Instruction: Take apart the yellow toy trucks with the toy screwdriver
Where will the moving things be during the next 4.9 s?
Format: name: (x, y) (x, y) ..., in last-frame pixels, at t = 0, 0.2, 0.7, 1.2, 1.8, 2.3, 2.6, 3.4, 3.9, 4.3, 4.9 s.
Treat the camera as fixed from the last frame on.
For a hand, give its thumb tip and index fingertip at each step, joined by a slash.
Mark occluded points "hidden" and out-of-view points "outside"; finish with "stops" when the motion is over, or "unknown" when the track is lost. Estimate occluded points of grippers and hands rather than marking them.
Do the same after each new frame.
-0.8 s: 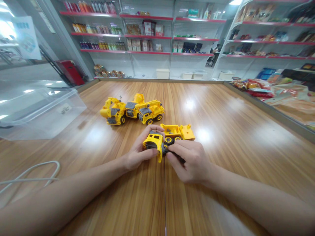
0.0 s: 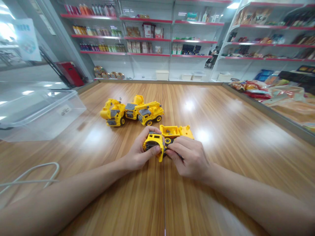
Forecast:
black toy screwdriver: (172, 151) (172, 151) (170, 152) (169, 150) (174, 154) (175, 153) (170, 151) (174, 152) (174, 152) (175, 151) (188, 131)
dark gray toy cab base: (152, 145) (152, 145) (153, 148) (152, 147) (154, 147) (155, 147) (154, 148) (153, 146) (153, 145) (152, 144) (150, 136)
left hand: (160, 149)/(159, 136) (160, 149)/(159, 136) (161, 152)/(161, 137) (161, 151)/(160, 136) (160, 153)/(160, 136) (161, 154)/(160, 137) (161, 153)/(161, 137) (159, 153)/(160, 137) (160, 151)/(160, 136) (160, 150)/(159, 135) (159, 140)/(156, 130)
right hand: (170, 152)/(169, 153) (170, 152)/(169, 153) (170, 155)/(173, 161) (170, 154)/(171, 158) (171, 153)/(168, 153) (172, 153)/(170, 154) (171, 154)/(171, 156) (171, 154)/(169, 153) (171, 152)/(169, 152) (171, 151)/(168, 148) (181, 132)/(179, 130)

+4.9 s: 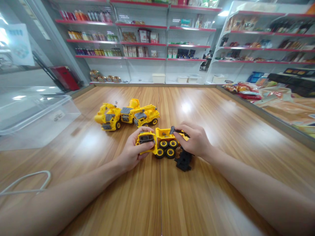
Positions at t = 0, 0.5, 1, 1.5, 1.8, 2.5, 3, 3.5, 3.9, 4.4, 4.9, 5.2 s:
yellow toy truck cab: (147, 142) (153, 151) (152, 148) (154, 151) (149, 147) (150, 146) (149, 146) (149, 146) (150, 146) (154, 145) (155, 148) (154, 148)
black toy screwdriver: (183, 133) (174, 146) (178, 136) (172, 145) (175, 144) (176, 137) (175, 144) (185, 147) (182, 146) (170, 161) (171, 158) (172, 159)
gray toy screw: (172, 130) hidden hidden hidden hidden hidden hidden (165, 135) stops
dark gray toy cab base: (146, 139) (152, 152) (150, 148) (153, 152) (148, 145) (148, 145) (148, 145) (148, 144) (149, 144) (155, 149) (159, 154) (158, 153)
left hand: (155, 143)/(152, 133) (158, 158)/(161, 145) (158, 152)/(160, 141) (159, 156)/(163, 143) (156, 149)/(159, 139) (156, 149)/(158, 138) (156, 149)/(158, 138) (155, 149)/(158, 137) (157, 148)/(158, 137) (151, 145)/(159, 136) (152, 143)/(161, 141) (150, 141)/(160, 140)
right hand: (177, 134)/(174, 133) (170, 148)/(168, 145) (175, 135)/(173, 132) (171, 146)/(165, 141) (171, 144)/(169, 141) (172, 138)/(171, 137) (173, 144)/(169, 142) (181, 146)/(188, 149) (178, 146)/(183, 147) (166, 157)/(163, 148) stops

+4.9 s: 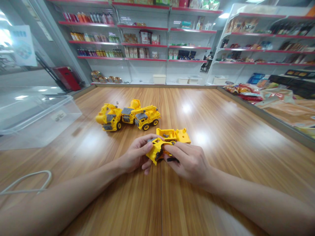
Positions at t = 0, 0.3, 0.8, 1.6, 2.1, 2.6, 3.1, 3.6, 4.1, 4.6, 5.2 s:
yellow toy truck cab: (156, 149) (155, 149) (153, 144) (153, 140) (155, 143) (156, 159) (153, 161) (144, 142) stops
black toy screwdriver: (172, 159) (172, 160) (182, 151) (187, 136) (185, 139) (179, 149) hidden hidden hidden hidden hidden
dark gray toy cab base: (160, 155) (159, 154) (169, 145) (175, 129) (172, 133) (167, 141) (167, 142) (175, 132) (175, 135) (175, 141) (175, 142)
gray toy windshield piece: hidden hidden hidden hidden hidden (151, 154) (148, 156) (140, 140) stops
left hand: (153, 144)/(162, 142) (151, 142)/(160, 141) (148, 135)/(158, 134) (144, 133)/(155, 133) (148, 135)/(159, 134) (148, 144)/(165, 146) (147, 144)/(164, 146) (140, 130)/(149, 137) stops
right hand: (168, 156)/(165, 148) (167, 156)/(166, 149) (173, 149)/(177, 146) (180, 134)/(180, 127) (179, 138)/(176, 132) (175, 149)/(172, 142) (173, 152)/(167, 142) (176, 141)/(176, 133) (175, 141)/(175, 133) (173, 147)/(179, 141) (175, 148)/(181, 144)

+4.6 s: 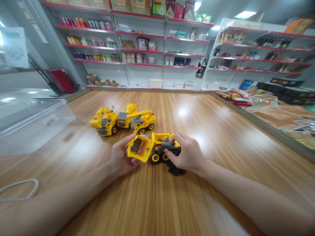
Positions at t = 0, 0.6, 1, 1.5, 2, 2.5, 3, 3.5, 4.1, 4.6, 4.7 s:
yellow toy truck cab: (140, 148) (140, 148) (140, 148) (144, 150) (155, 152) (158, 156) (153, 144) (154, 142) (155, 145) stops
black toy screwdriver: hidden hidden hidden (180, 155) (172, 172) (173, 171) (175, 150) (169, 151) hidden hidden hidden
gray toy windshield piece: (136, 146) (137, 145) (137, 146) (140, 147) (146, 151) (152, 163) hidden hidden hidden hidden hidden
left hand: (135, 135)/(145, 141) (135, 135)/(145, 141) (136, 135)/(145, 141) (140, 137)/(150, 142) (148, 147)/(159, 138) (147, 151)/(163, 147) (145, 147)/(148, 140) (144, 146)/(148, 138) (147, 152)/(149, 141) stops
right hand: (168, 151)/(173, 145) (170, 152)/(175, 148) (168, 152)/(174, 148) (169, 155)/(171, 148) (163, 176)/(158, 160) (170, 167)/(161, 162) (171, 152)/(169, 149) (167, 153)/(165, 151) (168, 157)/(167, 158) stops

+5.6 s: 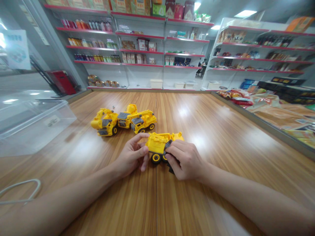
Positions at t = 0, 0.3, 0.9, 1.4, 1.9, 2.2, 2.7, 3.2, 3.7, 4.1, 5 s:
yellow toy truck cab: (157, 144) (156, 144) (156, 143) (156, 144) (156, 144) (156, 144) (153, 138) (154, 138) (155, 139) (156, 139) (158, 148)
black toy screwdriver: (174, 157) (173, 157) (173, 155) (173, 156) (173, 156) (173, 155) (176, 141) (177, 137) (177, 136) (179, 138) hidden
left hand: (146, 148)/(149, 138) (147, 148)/(150, 138) (146, 147)/(149, 138) (146, 148)/(149, 137) (146, 147)/(149, 138) (146, 147)/(148, 137) (143, 140)/(145, 134) (146, 142)/(146, 135) (148, 142)/(148, 135) (148, 142)/(148, 135) (149, 157)/(156, 137)
right hand: (168, 157)/(168, 158) (167, 158)/(167, 157) (167, 155)/(168, 155) (167, 156)/(170, 157) (165, 155)/(170, 155) (166, 155)/(170, 155) (171, 142)/(173, 142) (173, 136)/(174, 138) (172, 135)/(174, 138) (173, 135)/(176, 139) (162, 159)/(167, 156)

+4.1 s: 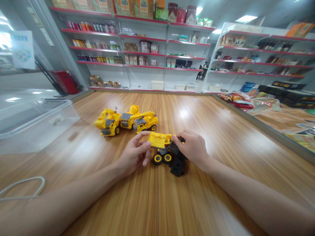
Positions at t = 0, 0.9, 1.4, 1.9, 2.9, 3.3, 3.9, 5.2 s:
yellow toy truck cab: (158, 140) (161, 148) (160, 147) (161, 151) (163, 145) (164, 144) (170, 137) (172, 135)
gray toy windshield piece: hidden (152, 151) (152, 150) (152, 153) (155, 145) (155, 144) (149, 136) (159, 138)
left hand: (151, 143)/(150, 136) (152, 157)/(158, 137) (159, 159)/(156, 142) (158, 164)/(152, 150) (160, 156)/(162, 144) (159, 154)/(160, 142) (151, 141)/(149, 135) (158, 141)/(158, 132)
right hand: (175, 136)/(178, 140) (164, 160)/(169, 157) (164, 159)/(170, 157) (164, 163)/(171, 160) (166, 158)/(173, 156) (166, 157)/(172, 156) (171, 146)/(176, 146) (174, 144)/(178, 143)

